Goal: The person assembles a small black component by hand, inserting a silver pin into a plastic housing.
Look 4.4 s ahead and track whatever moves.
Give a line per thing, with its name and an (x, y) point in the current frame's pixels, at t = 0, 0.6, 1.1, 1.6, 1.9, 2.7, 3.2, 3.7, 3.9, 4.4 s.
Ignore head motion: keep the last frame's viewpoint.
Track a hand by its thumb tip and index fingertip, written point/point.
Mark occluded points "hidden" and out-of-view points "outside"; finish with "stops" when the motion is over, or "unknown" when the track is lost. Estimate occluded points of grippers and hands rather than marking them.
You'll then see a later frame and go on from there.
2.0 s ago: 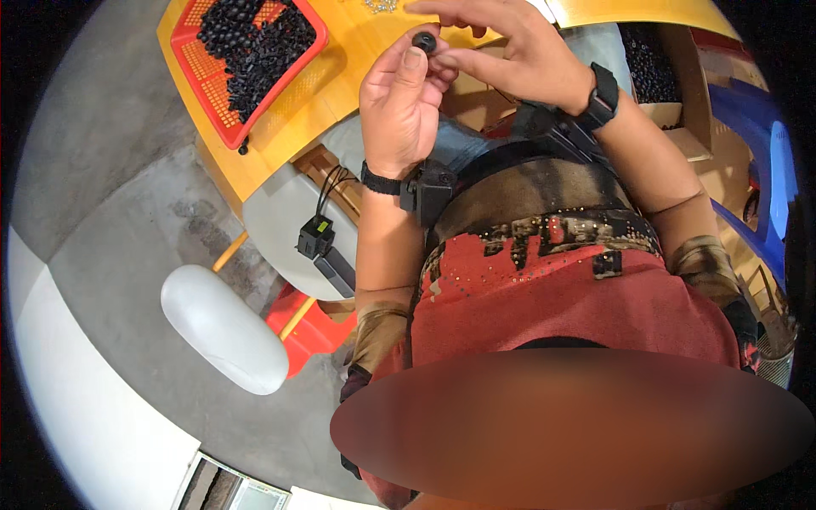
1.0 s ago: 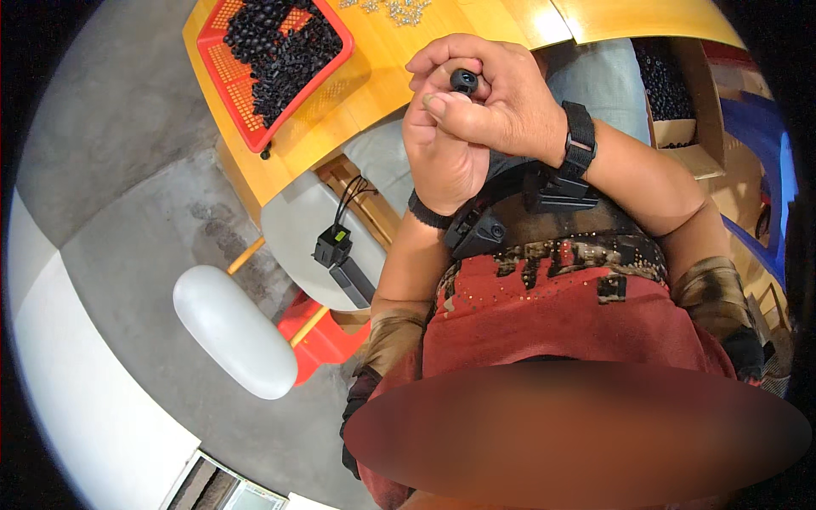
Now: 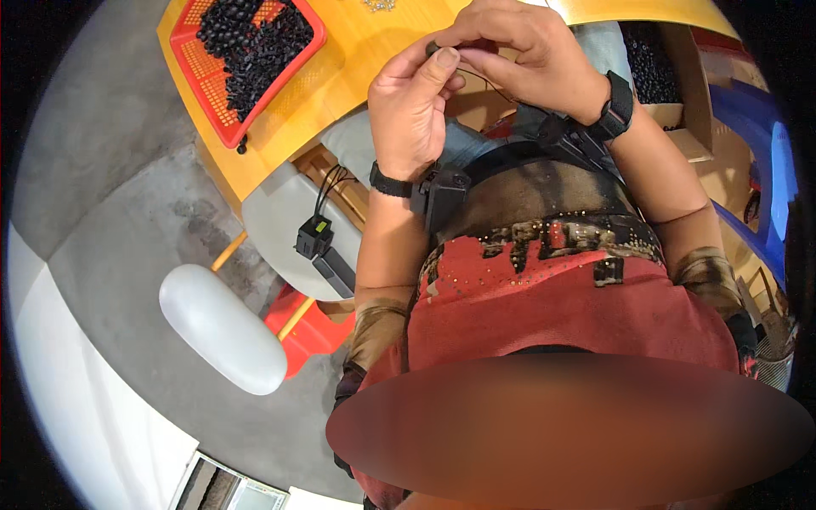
round black plastic housing: (433, 50) (443, 40) (438, 40) (444, 38) (443, 41) (449, 46) (452, 48) (448, 48) (445, 53) (458, 64)
small black plastic insert: hidden (459, 38) (461, 35) (463, 34) (463, 36) (468, 47) (470, 53) (465, 57) (460, 61) hidden
left hand: (437, 54)/(445, 35) (428, 47)/(437, 30) (422, 44)/(437, 28) (436, 46)/(440, 27) (432, 48)/(430, 28) (439, 59)/(435, 29) (450, 60)/(441, 28) (434, 59)/(432, 29) (434, 63)/(402, 29) (432, 69)/(423, 33)
right hand: (463, 59)/(447, 41) (466, 43)/(455, 37) (473, 40)/(454, 28) (474, 38)/(456, 29) (471, 41)/(458, 32) (474, 55)/(467, 43) (474, 56)/(470, 47) (466, 66)/(442, 28) (478, 91)/(433, 53) (472, 96)/(442, 76)

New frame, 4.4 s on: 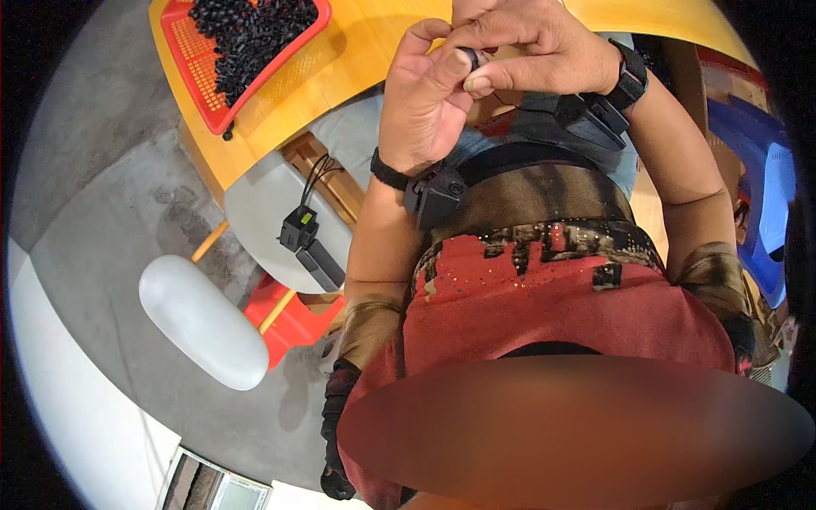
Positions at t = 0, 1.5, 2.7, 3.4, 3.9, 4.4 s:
round black plastic housing: (468, 57) (456, 64) (428, 46) (404, 44) (407, 36) outside
left hand: (441, 60)/(432, 22) (437, 61)/(426, 28) (401, 48)/(430, 18) (382, 50)/(408, 27) (384, 29)/(408, 8) outside
right hand: (481, 92)/(452, 68) (460, 82)/(440, 59) (434, 70)/(414, 40) (423, 56)/(403, 32) (418, 41)/(403, 19) outside

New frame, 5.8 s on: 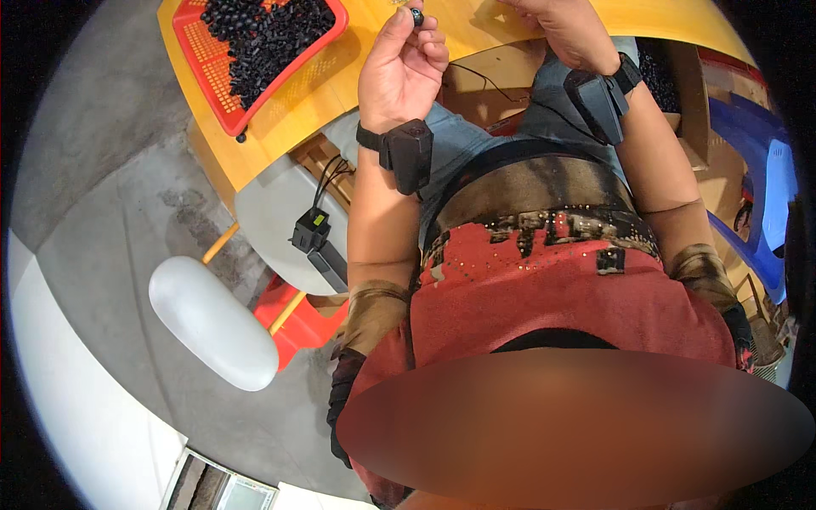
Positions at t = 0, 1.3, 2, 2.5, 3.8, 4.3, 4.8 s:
round black plastic housing: (416, 18) (463, 24) (455, 18) (456, 18) (460, 19) (461, 20) (454, 18)
left hand: (391, 15)/(408, 10) (435, 16)/(455, 10) (425, 18)/(439, 5) (432, 19)/(446, 3) (437, 18)/(451, 3) (441, 18)/(458, 5) (421, 17)/(439, 9)
right hand: outside (486, 14)/(472, 5) (483, 12)/outside (487, 16)/(472, 6) (482, 24)/(474, 13) (477, 24)/(470, 12) (497, 5)/outside

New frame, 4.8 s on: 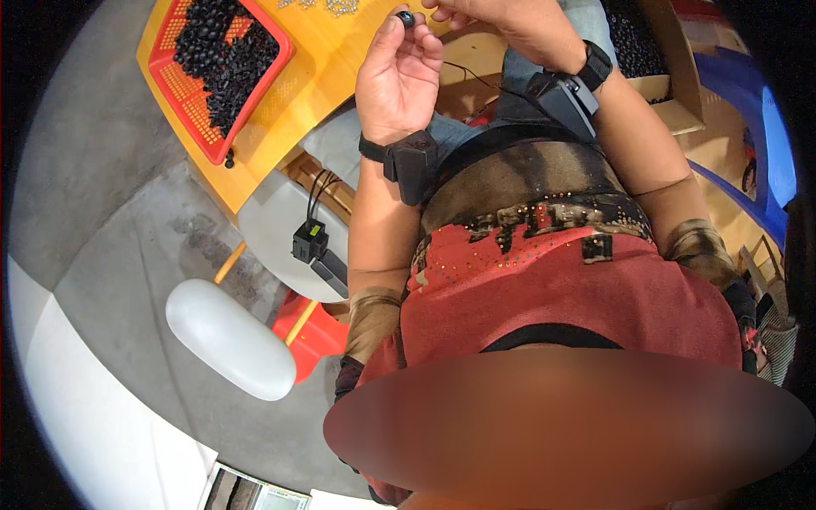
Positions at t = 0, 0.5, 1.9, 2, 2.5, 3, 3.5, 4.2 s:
round black plastic housing: (404, 19) (401, 19) (416, 15) (417, 15) (415, 17) (413, 18) (411, 24) (419, 32)
small black plastic insert: (426, 12) (429, 9) (431, 10) (431, 9) (429, 10) (428, 15) (427, 23) (435, 37)
left hand: (372, 24)/(388, 13) (378, 22)/(388, 11) (392, 23)/(400, 8) (393, 22)/(400, 7) (398, 27)/(396, 10) (403, 26)/(398, 6) (410, 33)/(396, 11) (414, 42)/(399, 14)
right hand: outside (435, 4)/outside (435, 12)/(423, 6) (435, 12)/(424, 7) (436, 14)/(424, 9) (434, 17)/(424, 12) (431, 27)/(424, 20) (440, 43)/(426, 25)

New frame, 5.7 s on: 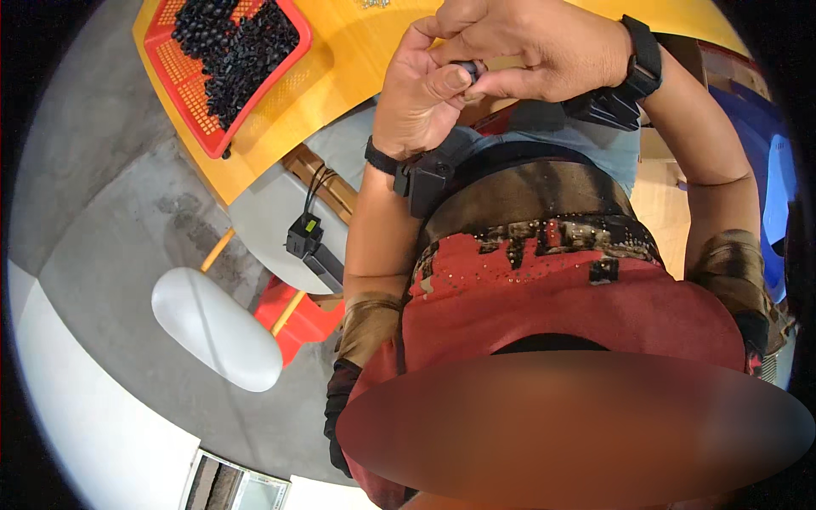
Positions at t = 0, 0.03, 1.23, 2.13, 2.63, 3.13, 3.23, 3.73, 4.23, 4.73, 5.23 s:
round black plastic housing: (465, 71) (463, 69) outside hidden hidden hidden hidden hidden hidden hidden hidden
round black plastic housing: hidden hidden hidden hidden hidden hidden hidden hidden hidden (405, 43) (427, 25)
left hand: (460, 55)/(455, 12) (456, 57)/(453, 14) (411, 27)/(417, 19) (400, 21)/(400, 13) (430, 16)/(435, 10) (314, 67)/(325, 43) (253, 80)/(262, 58) (237, 27)/(228, 34) (219, 37)/(221, 35) (382, 55)/(403, 24) (408, 37)/(422, 13)
right hand: (475, 93)/(455, 67) (474, 92)/(456, 67) outside outside outside outside outside outside outside outside (487, 12)/outside

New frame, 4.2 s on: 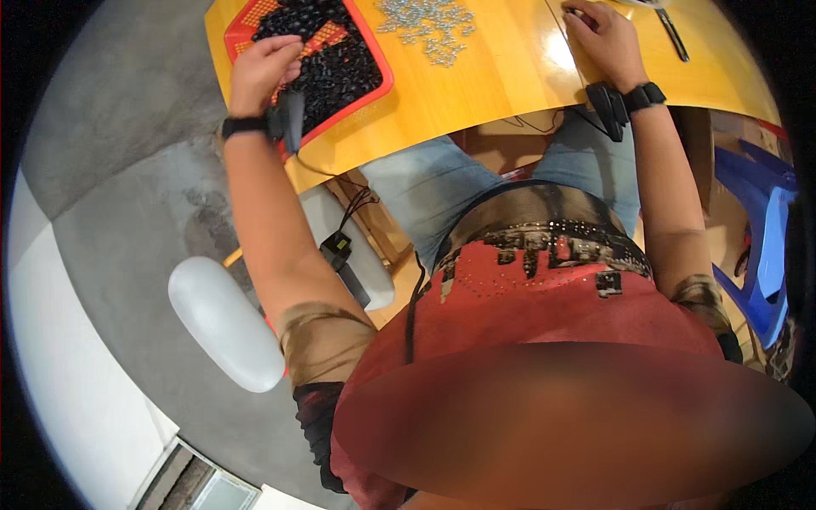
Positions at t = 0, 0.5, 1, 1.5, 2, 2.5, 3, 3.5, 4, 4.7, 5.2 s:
round black plastic housing: hidden (468, 90) (486, 78) (491, 81) (496, 81) (495, 81) (476, 71) (477, 71) (485, 79) stops
left hand: (305, 43)/(304, 42) (449, 95)/(468, 73) (471, 85)/(484, 67) (498, 94)/(485, 70) (503, 94)/(492, 69) (500, 94)/(492, 67) (483, 81)/(471, 60) (479, 78)/(473, 56) (486, 87)/(484, 63) (480, 83)/(479, 61) (478, 82)/(479, 63)
right hand: (572, 18)/(573, 12) (573, 7)/outside (534, 74)/(525, 51) (515, 92)/(508, 75) (498, 87)/(501, 82) (498, 80)/(497, 84) (510, 53)/(506, 45) outside outside outside outside

